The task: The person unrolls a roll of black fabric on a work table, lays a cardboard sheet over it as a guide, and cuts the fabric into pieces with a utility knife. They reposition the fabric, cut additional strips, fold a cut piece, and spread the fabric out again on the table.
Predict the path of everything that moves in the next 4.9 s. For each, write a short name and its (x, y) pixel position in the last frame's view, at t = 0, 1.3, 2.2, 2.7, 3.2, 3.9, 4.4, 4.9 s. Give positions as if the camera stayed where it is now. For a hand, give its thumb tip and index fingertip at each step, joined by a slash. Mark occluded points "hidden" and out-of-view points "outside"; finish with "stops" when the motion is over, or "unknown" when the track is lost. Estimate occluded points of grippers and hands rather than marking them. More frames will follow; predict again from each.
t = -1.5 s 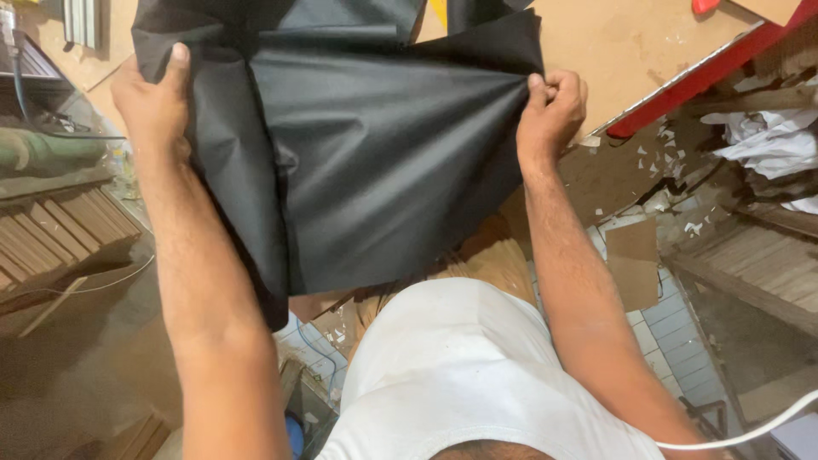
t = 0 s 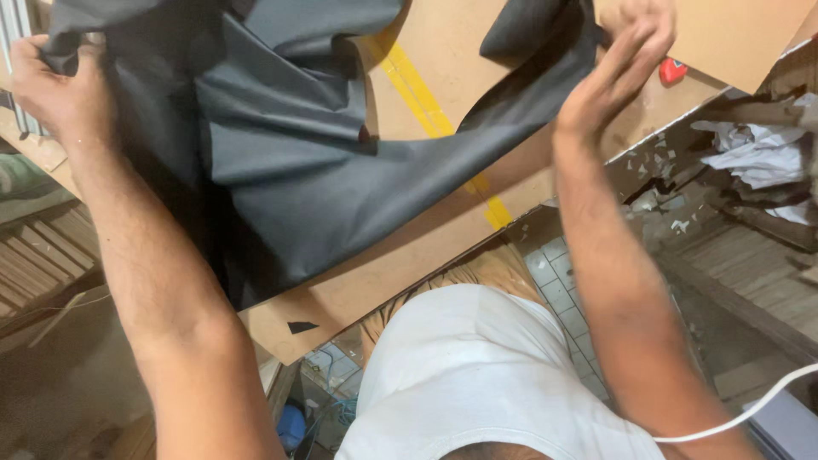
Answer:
roll of black fabric: (262, 141) (277, 180) (281, 253) (292, 206) (291, 209) (281, 184) (289, 187) (259, 216)
left hand: (95, 37)/(63, 29) (172, 180)/(133, 178) (137, 265)/(143, 248) (180, 208)/(160, 201) (189, 203)/(145, 205) (141, 162)/(102, 176) (214, 244)/(82, 236) (143, 308)/(106, 276)
right hand: (636, 39)/(638, 14) (599, 66)/(628, 53) (441, 231)/(433, 204) (523, 174)/(539, 185) (482, 163)/(502, 169) (489, 91)/(523, 73) (458, 207)/(473, 214) (489, 194)/(509, 189)

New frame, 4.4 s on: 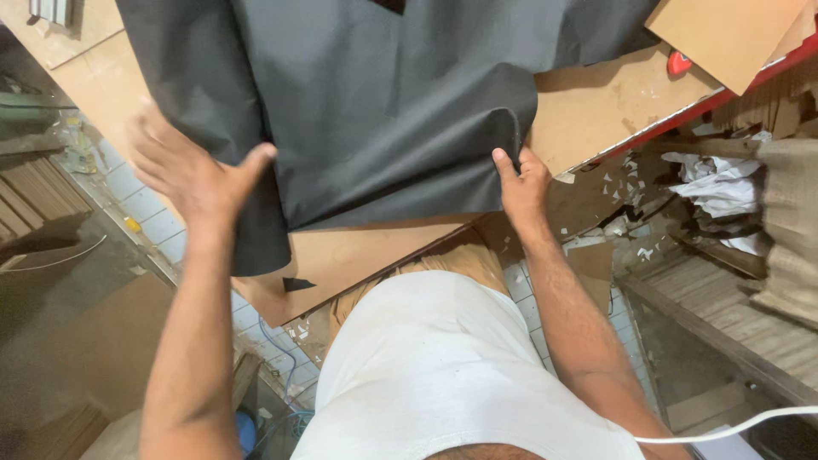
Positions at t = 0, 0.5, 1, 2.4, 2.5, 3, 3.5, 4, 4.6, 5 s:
roll of black fabric: (339, 115) (313, 131) (328, 125) (341, 66) (365, 61) (267, 119) stops
rectangular cardboard sheet: (729, 36) (729, 36) (729, 36) (729, 36) (729, 36) outside (715, 17) (695, 80) (396, 123) (392, 127)
left hand: (259, 155)/(142, 110) (178, 205)/(145, 166) (175, 188)/(138, 171) outside (333, 29)/outside (526, 137)/(508, 74) (540, 131)/(519, 54) (344, 115)/(359, 73) (326, 218)/(286, 183) (323, 226)/(287, 189)
right hand: (494, 153)/(505, 163) (520, 150)/(536, 147) (537, 148)/(553, 158) outside outside (751, 34)/(755, 46) unknown

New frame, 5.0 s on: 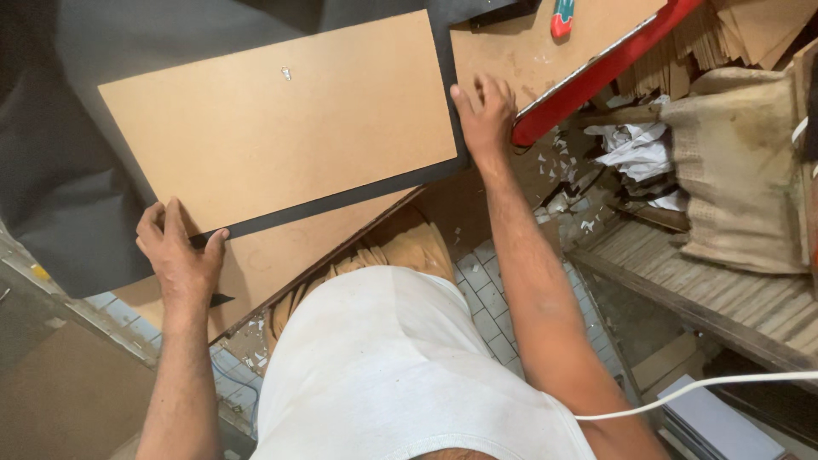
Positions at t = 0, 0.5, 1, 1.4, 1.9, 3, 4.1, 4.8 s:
roll of black fabric: (70, 115) (71, 108) (89, 106) stops
rectangular cardboard sheet: (284, 124) (294, 114) (299, 106) (300, 105) (314, 104) (329, 103) (327, 106) (323, 104)
left hand: (226, 238)/(174, 201) (236, 232)/(185, 197) (237, 233)/(174, 201) (230, 239)/(176, 205) (234, 237)/(188, 202) (233, 234)/(197, 209) (237, 236)/(206, 214) (234, 235)/(209, 211)
right hand: (454, 89)/(475, 76) outside (486, 57)/(490, 49) (478, 137)/(478, 123) (482, 140)/(485, 130) (484, 138)/(486, 132) stops

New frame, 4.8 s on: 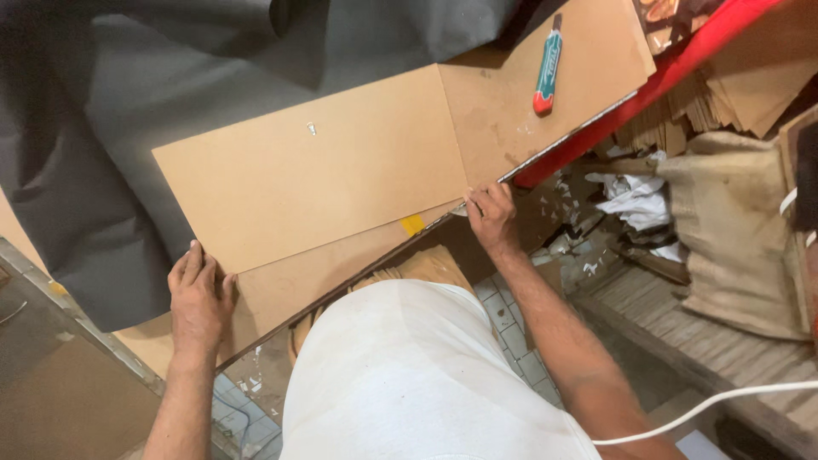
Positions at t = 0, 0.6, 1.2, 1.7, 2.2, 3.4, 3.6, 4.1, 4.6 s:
teal and red utility knife: (548, 68) (553, 50) (266, 120) (161, 133) (172, 132) (468, 46) (466, 50) (464, 63) (273, 278)
left hand: (232, 280)/(212, 258) (259, 206)/(227, 212) (307, 186)/(223, 175) (282, 191)/(224, 171) (285, 193)/(229, 172) (313, 189)/(249, 190) (312, 185)/(240, 181) (307, 186)/(234, 144) (268, 198)/(260, 163)
right hand: (466, 198)/(468, 193) (546, 60)/(564, 34) (286, 126)/(257, 109) (181, 132)/(152, 127) (186, 130)/(159, 132) (478, 53)/(443, 47) (478, 53)/(445, 45) (471, 66)/(448, 48) (277, 282)/(269, 253)

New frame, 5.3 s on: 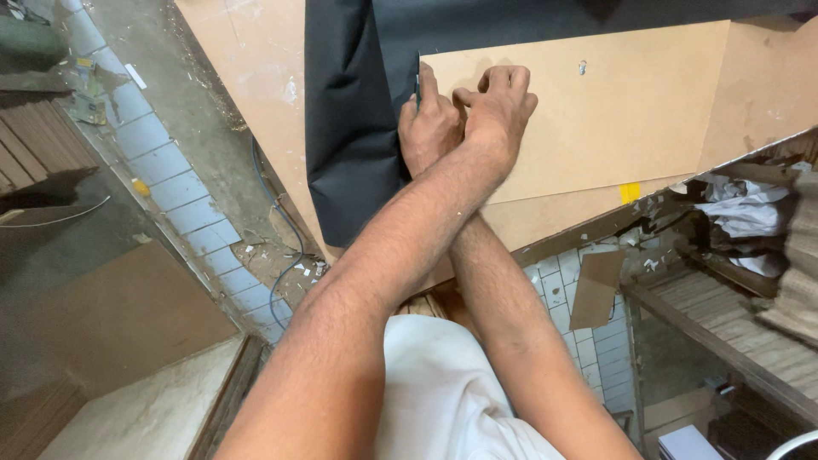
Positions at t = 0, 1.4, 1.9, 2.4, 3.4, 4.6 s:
rectangular cardboard sheet: (575, 109) (575, 109) (575, 109) (589, 125) (612, 131) (557, 119)
teal and red utility knife: (417, 92) (426, 232) (419, 253) (469, 235) stops
rectangular black fabric piece: hidden hidden hidden hidden (777, 67) outside
right hand: (413, 102)/(427, 64) (422, 242)/(434, 209) (425, 261)/(412, 230) (621, 169)/(681, 154) (763, 150)/(739, 143) outside

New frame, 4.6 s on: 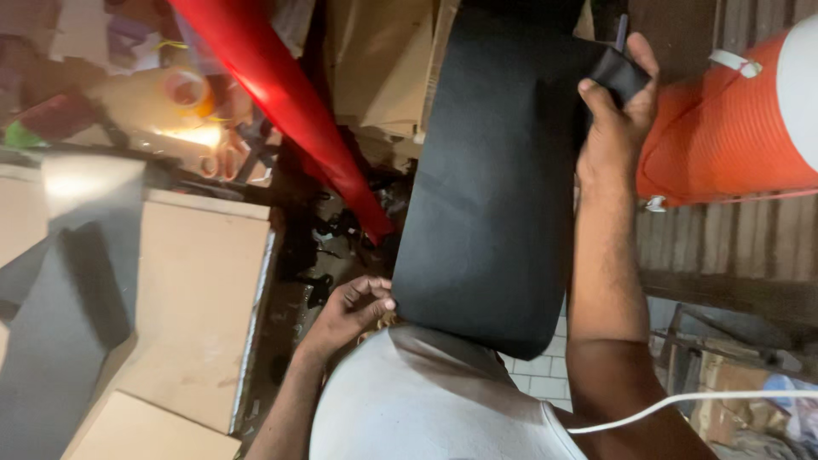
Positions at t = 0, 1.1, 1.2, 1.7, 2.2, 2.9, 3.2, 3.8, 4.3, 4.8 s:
roll of black fabric: (64, 332) (64, 332) (64, 332) (64, 332) (64, 332) (64, 332) (64, 332) (35, 443) outside outside
rectangular cardboard sheet: (153, 434) (153, 434) (153, 434) (153, 434) (153, 434) (153, 434) (153, 434) outside outside outside
teal and red utility knife: outside outside outside outside outside outside outside (93, 380) (118, 428) outside
rectangular black fabric piece: (492, 185) (503, 51) (498, 51) (498, 51) (498, 51) (498, 51) (498, 51) hidden hidden hidden
left hand: (390, 302)/(395, 285) (439, 150)/(430, 134) (418, 169)/(409, 160) (310, 311)/(302, 311) (223, 448)/outside outside outside outside outside outside
right hand: (585, 88)/(635, 37) (491, 98)/(514, 69) (490, 96)/(512, 66) (452, 101)/(466, 72) (269, 251)/(251, 218) (206, 317)/(172, 304) (178, 354)/(160, 339) (130, 360)/(100, 361) (149, 388)/(120, 411) (211, 453)/(203, 451)

